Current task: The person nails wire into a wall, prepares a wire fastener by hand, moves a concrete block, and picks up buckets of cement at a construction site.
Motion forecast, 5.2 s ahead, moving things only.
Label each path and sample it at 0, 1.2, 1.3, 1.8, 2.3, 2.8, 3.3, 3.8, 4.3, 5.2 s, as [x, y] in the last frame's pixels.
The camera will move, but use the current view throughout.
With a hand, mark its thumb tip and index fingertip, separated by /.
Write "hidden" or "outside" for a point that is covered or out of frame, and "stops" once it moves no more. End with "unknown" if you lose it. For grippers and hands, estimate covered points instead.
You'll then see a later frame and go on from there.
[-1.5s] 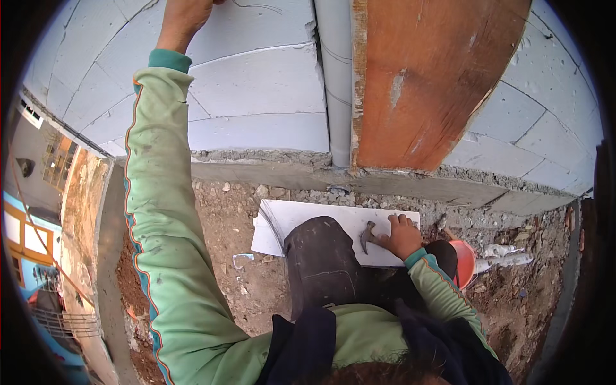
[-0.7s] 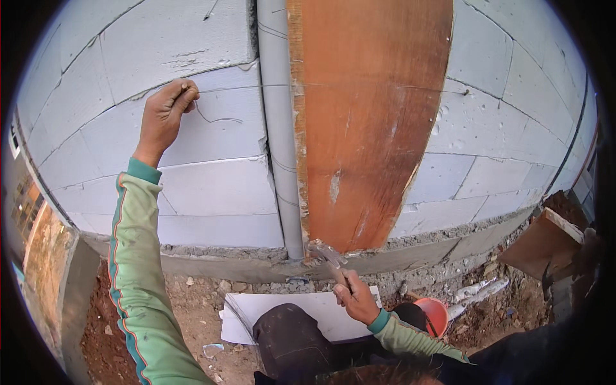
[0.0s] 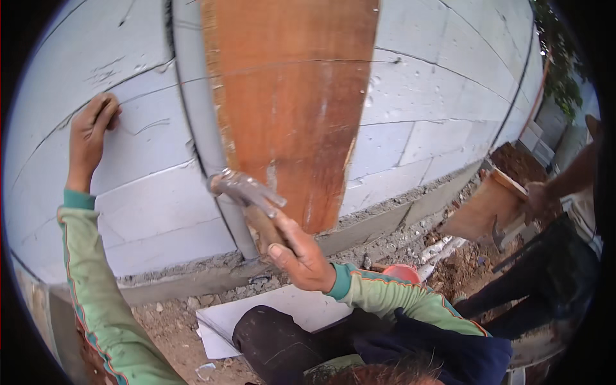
claw hammer with wooden handle: [262, 219] [163, 55] [192, 55] [149, 101] [226, 56] [191, 83] [164, 101] [274, 85] [151, 113] [173, 103]
nail with wire tied on: [116, 104] [120, 96] [125, 92] [122, 96] [120, 108] [124, 104] [123, 108] [127, 105] [122, 111] [126, 111]
left hand: [112, 103]/[114, 108] [119, 99]/[118, 96] [124, 96]/[124, 93] [124, 104]/[123, 98] [129, 112]/[119, 107] [126, 113]/[120, 107] [122, 122]/[114, 124] [125, 121]/[118, 124] [121, 127]/[116, 128] [123, 127]/[119, 127]
right hand: [274, 248]/[269, 207] [172, 112]/[180, 36] [172, 120]/[180, 50] [163, 125]/[162, 80] [204, 112]/[204, 64] [222, 130]/[201, 119] [168, 132]/[178, 139] [213, 115]/[199, 116] [160, 134]/[171, 147] [171, 131]/[177, 145]

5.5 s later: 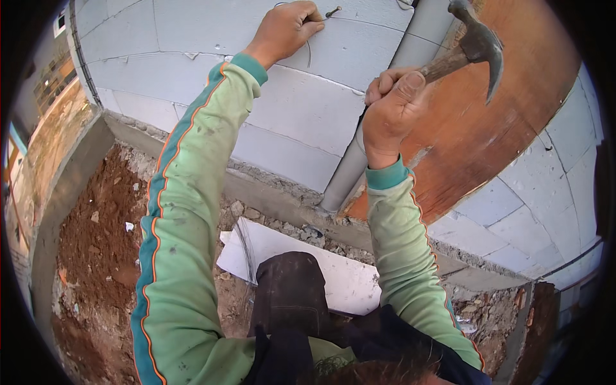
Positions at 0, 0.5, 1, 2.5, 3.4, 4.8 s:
claw hammer with wooden handle: [447, 64] [357, 46] [415, 236] [463, 272] [347, 289] [361, 292]
nail with wire tied on: [332, 13] [312, 21] [319, 13] [319, 13] hidden hidden
left hand: [322, 24]/[316, 21] [311, 25]/[306, 23] [461, 82]/[480, 74] [440, 105]/[461, 82] [372, 135]/[358, 115] [386, 148]/[380, 115]
right hand: [393, 65]/[376, 77] [365, 74]/[366, 92] [417, 255]/[401, 258] [458, 277]/[461, 262] [357, 312]/[368, 292] [325, 290]/[332, 274]

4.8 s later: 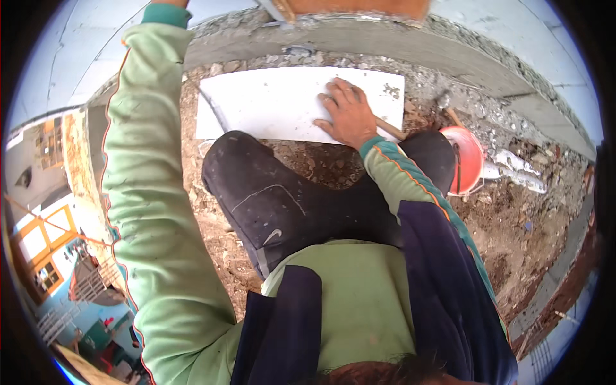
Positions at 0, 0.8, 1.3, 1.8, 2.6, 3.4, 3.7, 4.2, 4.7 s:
bundle of thin tie wires: [211, 105] [183, 126] [134, 166] [152, 129] [148, 174] [169, 132] [175, 121] hidden hidden
single strand of tie wire: hidden hidden hidden [170, 130] [275, 136] [536, 117] hidden [222, 97] [244, 90]
right hand: [318, 121]/[324, 97] [332, 114]/[331, 91] [329, 116]/[329, 89] [164, 120]/[168, 120] unknown

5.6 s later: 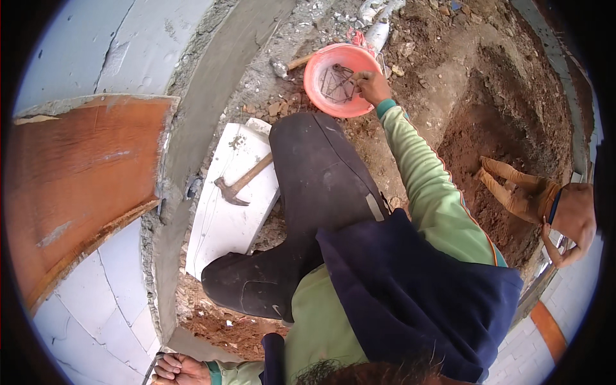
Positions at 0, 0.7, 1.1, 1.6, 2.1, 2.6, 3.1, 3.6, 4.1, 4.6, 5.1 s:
single strand of tie wire: hidden hidden [166, 290] [188, 247] [182, 256] [181, 268] [183, 277] [179, 283] [189, 274] [209, 272] [212, 272]
long steel nail: hidden hidden [326, 64] [179, 256] [178, 267] [175, 276] [174, 285] [174, 282] [182, 268] [197, 266] [198, 272]
left hand: [154, 379]/[172, 379] outside [186, 318]/[174, 298] [191, 263]/[191, 256] [189, 267]/[193, 265] [177, 277]/[183, 274] [176, 286]/[178, 282] [175, 284]/[176, 277] [195, 277]/[184, 265] [211, 267]/[209, 267] [206, 276]/[214, 268]
right hand: [358, 77]/[352, 76] [329, 81]/[330, 83] [326, 63]/[321, 64] [201, 256]/[191, 244] [172, 246]/[177, 246] [176, 262]/[181, 257] [184, 268]/[186, 268] [185, 286]/[176, 283] [189, 277]/[186, 268] [216, 285]/[213, 273] [222, 281]/[220, 262]

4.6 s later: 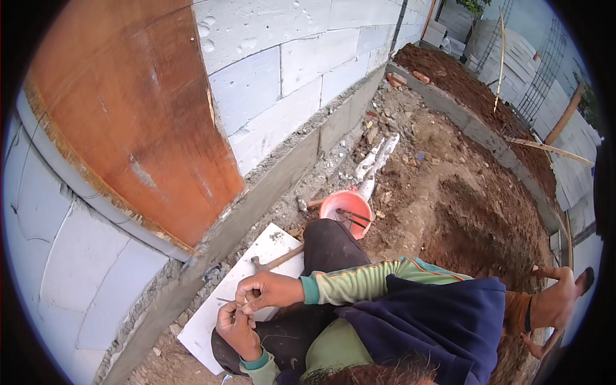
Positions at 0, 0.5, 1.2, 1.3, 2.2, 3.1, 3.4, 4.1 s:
claw hammer with wooden handle: [278, 261] [278, 261] [278, 261] [278, 261] [278, 261] [277, 222] [278, 205] [263, 173]
single strand of tie wire: [241, 305] [243, 306] [239, 305] [238, 306] [264, 299] [233, 176] [234, 177] [237, 167]
long steel nail: [227, 300] [229, 303] [223, 302] [222, 302] [255, 290] [239, 163] [239, 163] [244, 152]
left hand: [241, 305]/[239, 304] [236, 307]/[245, 306] [230, 303]/[240, 309] [230, 305]/[237, 310] [261, 298]/[262, 297] [231, 168]/[235, 169] [232, 168]/[237, 168] [238, 156]/[244, 158]
right hand: [248, 312]/[246, 305] [251, 316]/[254, 300] [254, 307]/[253, 299] [255, 307]/[254, 302] [267, 304]/[264, 297] [280, 225]/[283, 229] [280, 211]/[282, 201] [279, 185]/[276, 172]

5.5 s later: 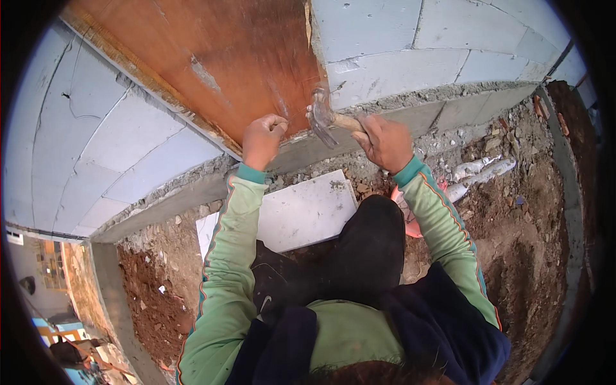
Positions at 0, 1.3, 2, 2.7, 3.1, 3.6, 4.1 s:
claw hammer with wooden handle: [344, 121] [352, 128] [368, 131] [363, 129] [311, 221] stops
single strand of tie wire: [294, 117] [267, 116] [268, 117] [277, 114] hidden hidden hidden
left hand: [285, 125]/[285, 125] [210, 140]/[185, 125] [210, 140]/[189, 125] [210, 139]/[194, 121] [187, 155]/[188, 156] [152, 205]/[153, 207] [151, 235]/[152, 240]
right hand: [356, 131]/[365, 120] [359, 135]/[372, 125] [369, 122]/[381, 115] [368, 138]/[378, 134] [354, 201]/[348, 195] [396, 219]/[396, 218] [400, 212]/[400, 213]

